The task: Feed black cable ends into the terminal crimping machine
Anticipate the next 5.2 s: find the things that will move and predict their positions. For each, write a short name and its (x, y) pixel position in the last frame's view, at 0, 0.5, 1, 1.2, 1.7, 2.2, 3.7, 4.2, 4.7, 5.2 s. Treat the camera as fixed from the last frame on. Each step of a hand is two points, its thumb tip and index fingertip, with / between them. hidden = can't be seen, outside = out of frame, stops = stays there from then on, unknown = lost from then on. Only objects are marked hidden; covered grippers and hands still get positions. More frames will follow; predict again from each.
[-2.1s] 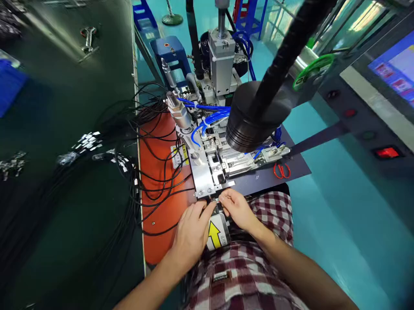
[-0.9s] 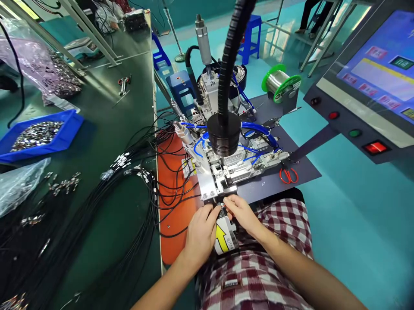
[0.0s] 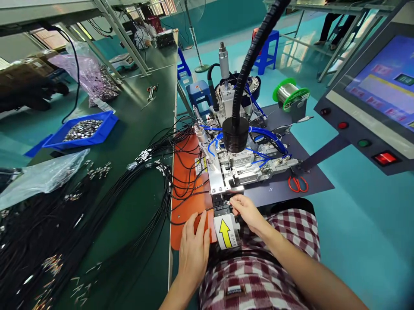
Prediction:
black cable: (177, 224) (179, 212) stops
left hand: (204, 232)/(204, 214) (204, 232)/(203, 212) (203, 222)/(203, 204) (203, 222)/(203, 204) (203, 222)/(203, 203) (201, 203)/(200, 187) (196, 230)/(199, 219) (224, 216)/(231, 205) (225, 209)/(230, 204) (225, 207)/(225, 207)
right hand: (229, 198)/(232, 205) (251, 195)/(246, 201) (254, 198)/(252, 202) (254, 201)/(253, 202) (258, 198)/(258, 200) (260, 201)/(261, 200) (221, 219)/(228, 222) (231, 211)/(230, 209) (228, 210)/(231, 215) (227, 214)/(229, 220)

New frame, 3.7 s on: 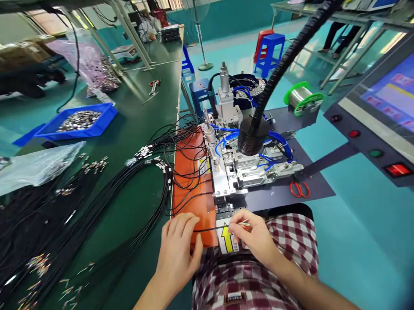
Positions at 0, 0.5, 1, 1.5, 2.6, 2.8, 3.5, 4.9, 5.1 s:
black cable: (176, 224) (182, 226) (184, 222) (184, 224) (184, 224) (184, 225) (184, 225) (179, 225) (180, 225)
left hand: (199, 233)/(202, 221) (230, 220)/(237, 208) (231, 212)/(235, 207) (230, 210)/(229, 210) (235, 219)/(235, 224) (236, 219)/(234, 224) (234, 218)/(233, 224) (217, 213)/(229, 206) (217, 214)/(229, 206)
right hand: (227, 223)/(233, 226) (238, 215)/(235, 212) (233, 214)/(236, 219) (232, 217)/(234, 224) (235, 214)/(239, 221) (236, 215)/(239, 222) (238, 215)/(237, 222) (233, 202)/(235, 209) (233, 203)/(235, 209)

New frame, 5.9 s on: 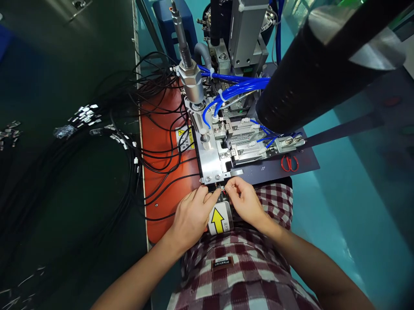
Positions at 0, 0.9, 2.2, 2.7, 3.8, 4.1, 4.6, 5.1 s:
left hand: (211, 200)/(219, 189) (209, 199)/(218, 190) (210, 199)/(218, 189) (209, 203)/(217, 190) (210, 200)/(219, 191) (210, 203)/(219, 191) (207, 205)/(216, 191) (192, 216)/(191, 195)
right hand: (226, 185)/(228, 192) (226, 185)/(227, 192) (226, 186)/(227, 190) (227, 194)/(227, 198) (225, 184)/(229, 192) stops

